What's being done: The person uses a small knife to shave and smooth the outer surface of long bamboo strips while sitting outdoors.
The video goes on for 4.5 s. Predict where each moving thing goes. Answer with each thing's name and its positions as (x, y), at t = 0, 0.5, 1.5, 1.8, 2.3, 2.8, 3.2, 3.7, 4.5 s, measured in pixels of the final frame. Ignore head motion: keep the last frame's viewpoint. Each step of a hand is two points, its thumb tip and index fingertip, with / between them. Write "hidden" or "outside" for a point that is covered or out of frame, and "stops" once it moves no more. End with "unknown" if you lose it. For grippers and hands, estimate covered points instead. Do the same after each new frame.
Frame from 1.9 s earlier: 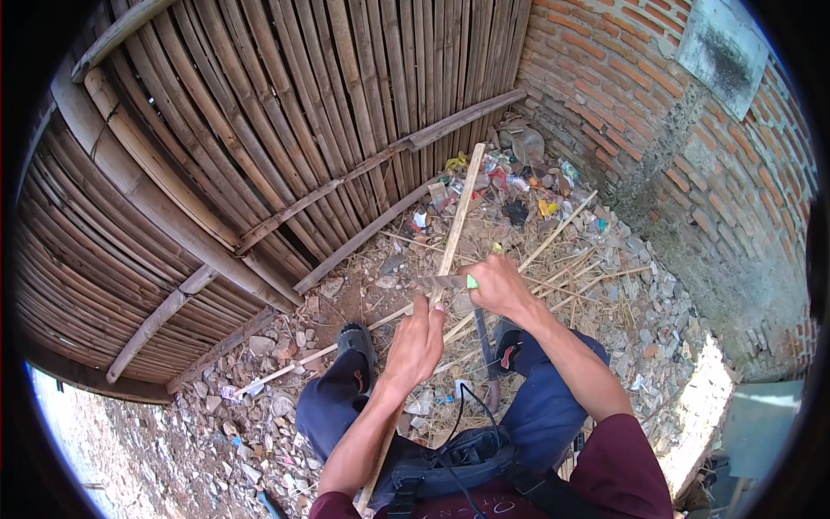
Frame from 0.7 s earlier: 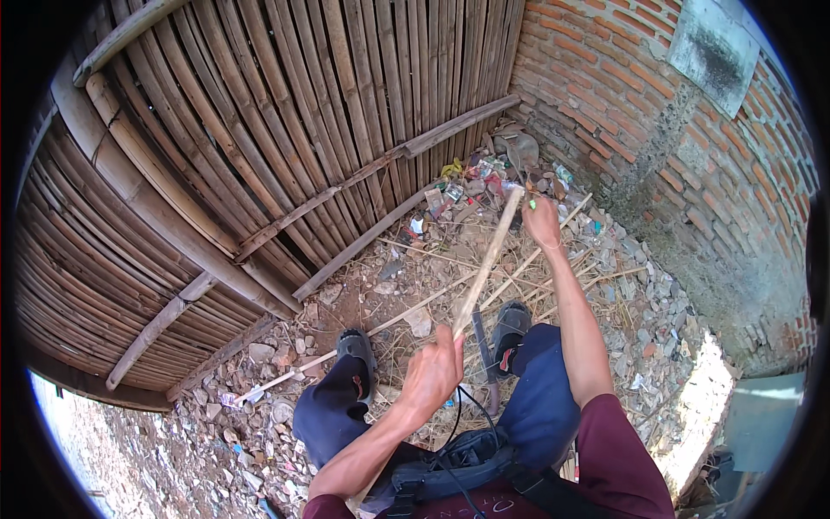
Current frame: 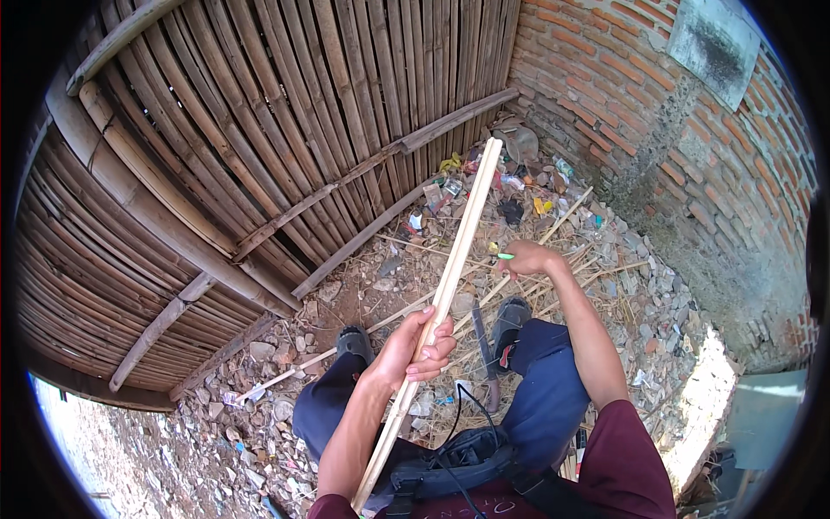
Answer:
long split bamboo strip: (440, 306) (439, 298) (425, 303) (426, 304) (426, 309) (435, 326) (438, 339) (425, 325) (428, 308)
small green-handled knife: (498, 256) (533, 197) (452, 272) (454, 268) (471, 237) (495, 211) (512, 203) (534, 202) (451, 286)
left hand: (432, 305)/(436, 337) (427, 301)/(432, 336) (422, 297)/(430, 329) (424, 298)/(431, 332) (427, 308)/(430, 340) (435, 324)/(431, 355) (441, 340)/(436, 360) (430, 325)/(428, 339) (437, 314)/(424, 319)
right hand: (506, 265)/(505, 270) (531, 203)/(523, 186) (466, 276)/(454, 269) (464, 268)/(454, 262) (481, 238)/(471, 236) (502, 218)/(496, 217) (511, 212)/(507, 211) (528, 211)/(528, 215) (465, 290)/(448, 282)

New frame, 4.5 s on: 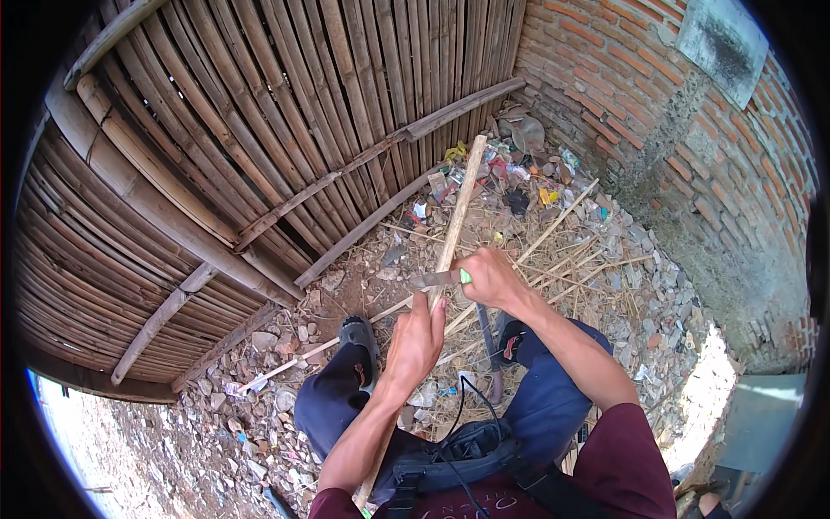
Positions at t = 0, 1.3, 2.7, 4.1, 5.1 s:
long split bamboo strip: (433, 298) (443, 303) (447, 313) (437, 302) (430, 301)
small green-handled knife: (456, 276) (476, 253) (497, 228) (480, 245) (457, 282)
left hand: (442, 305)/(430, 310) (447, 306)/(443, 321) (448, 325)/(437, 334) (435, 307)/(433, 337) (433, 309)/(424, 317)
right hand: (471, 281)/(454, 272) (489, 256)/(477, 251) (503, 235)/(487, 221) (488, 251)/(477, 244) (468, 285)/(451, 278)

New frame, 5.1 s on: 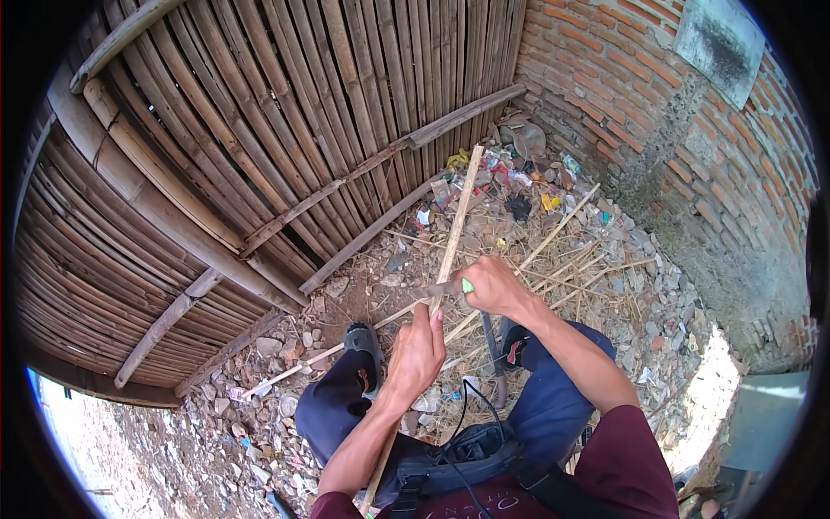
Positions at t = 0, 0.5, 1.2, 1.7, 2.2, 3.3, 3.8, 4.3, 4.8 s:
long split bamboo strip: (434, 305) (432, 307) (450, 320) (458, 331) (440, 313) (468, 300) (458, 304) (452, 302) (438, 303)
small green-handled knife: (460, 287) (457, 280) (518, 206) (534, 195) (529, 218) (536, 218) (516, 223) (500, 245) (467, 287)
left hand: (438, 313)/(428, 321) (436, 316)/(424, 325) (452, 330)/(437, 336) (465, 347)/(446, 350) (437, 315)/(436, 347) (451, 298)/(464, 350) (457, 304)/(472, 329) (443, 296)/(457, 323) (468, 321)/(445, 325)
right hand: (471, 290)/(455, 283) (466, 282)/(455, 274) (518, 214)/(510, 212) (535, 201)/(534, 204) (530, 235)/(532, 235) (507, 231)/(493, 221) (488, 234)/(486, 237) (499, 252)/(490, 243) (478, 286)/(467, 278)

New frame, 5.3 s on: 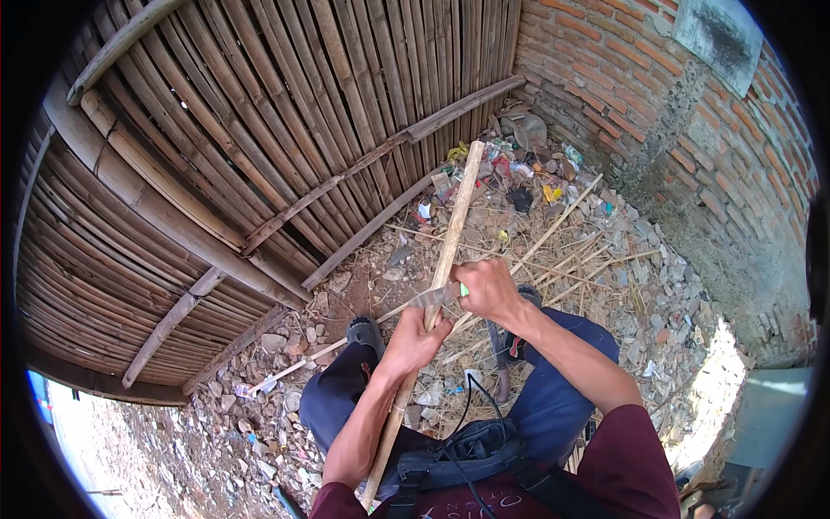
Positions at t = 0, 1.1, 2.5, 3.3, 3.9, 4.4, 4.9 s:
long split bamboo strip: (433, 304) (423, 306) (442, 319) (418, 311) (423, 309) (423, 304) (435, 315)
small green-handled knife: (456, 291) (457, 274) (490, 223) (495, 222) (446, 288) (453, 273) (510, 203)
left hand: (450, 320)/(440, 322) (438, 312)/(431, 324) (446, 330)/(434, 321) (429, 314)/(425, 329) (435, 315)/(430, 332) (435, 308)/(429, 332) (441, 321)/(437, 336)
right hand: (464, 291)/(458, 282) (470, 272)/(458, 266) (495, 230)/(487, 224) (494, 224)/(490, 222) (455, 289)/(445, 280) (457, 267)/(452, 258) (510, 210)/(504, 205)

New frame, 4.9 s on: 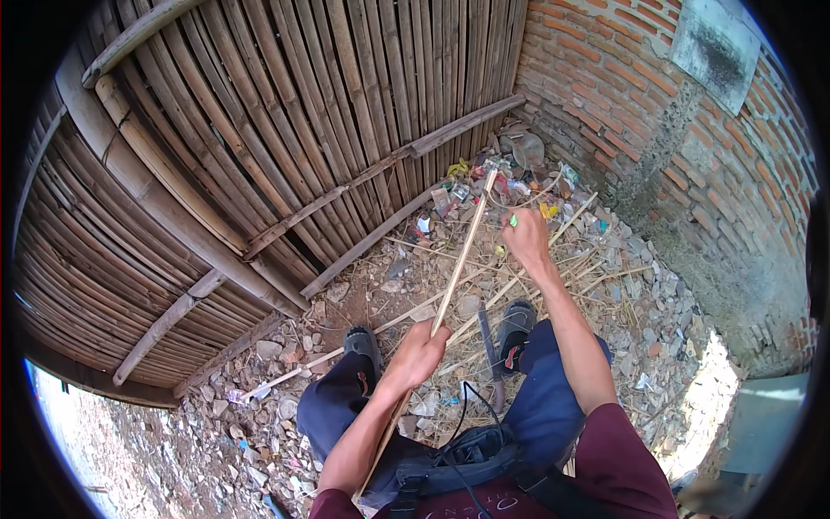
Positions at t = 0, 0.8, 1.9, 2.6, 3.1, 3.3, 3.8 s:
long split bamboo strip: (437, 323) (456, 344) (428, 317) (431, 318) (456, 336) (437, 328) (426, 319)
small green-handled knife: (510, 218) (559, 209) (461, 287) (464, 272) (537, 202) (535, 202) (453, 295)
left hand: (444, 328)/(439, 343) (463, 352)/(458, 364) (441, 319)/(436, 320) (438, 321)/(433, 323) (453, 340)/(447, 336) (446, 331)/(443, 329) (437, 314)/(426, 312)
right hand: (510, 224)/(503, 219) (555, 219)/(557, 221) (475, 291)/(469, 287) (473, 273)/(468, 268) (533, 210)/(533, 211) (530, 205)/(531, 213) (463, 296)/(453, 292)

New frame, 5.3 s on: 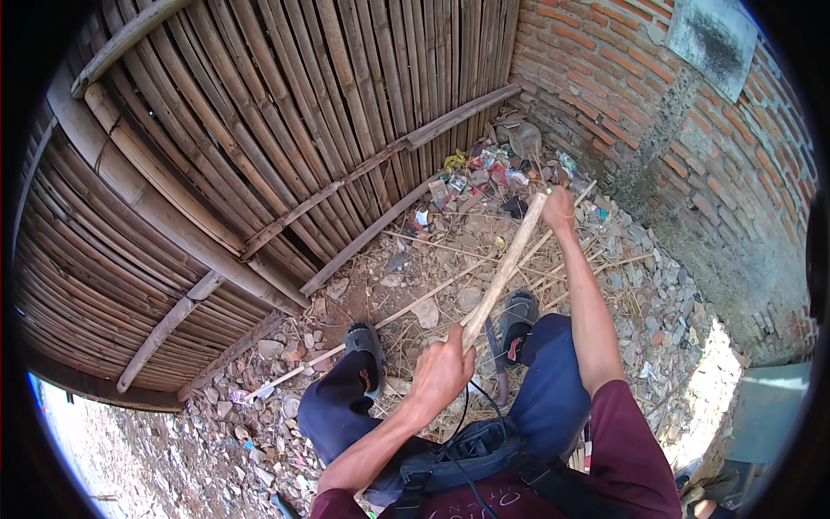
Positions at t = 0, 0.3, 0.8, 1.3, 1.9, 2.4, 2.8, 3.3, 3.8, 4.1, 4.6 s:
long split bamboo strip: (469, 332) (450, 321) (448, 310) (444, 303) (443, 305) (440, 304) (450, 329) (415, 323) (464, 343) (501, 350) (506, 342)
small green-handled knife: (546, 192) (540, 232) (544, 200) (484, 258) (468, 280) (474, 259) (548, 190) (564, 200) (662, 315) (689, 374) (642, 414)
left hand: (465, 346)/(453, 335) (464, 324)/(458, 335) (441, 290)/(445, 340) (459, 309)/(448, 330) (455, 322)/(448, 336) (453, 319)/(446, 331) (458, 350)/(450, 356) (428, 331)/(421, 334) (459, 333)/(462, 306) (483, 332)/(507, 312) (492, 308)/(499, 294)
right hand: (543, 196)/(544, 199) (540, 243)/(549, 248) (533, 206)/(529, 204) (492, 260)/(487, 258) (478, 279)/(474, 269) (480, 249)/(476, 237) (549, 194)/(549, 196) (554, 205)/(538, 206) (681, 305)/(626, 284) (701, 385)/(655, 388) (627, 455)/(595, 423)

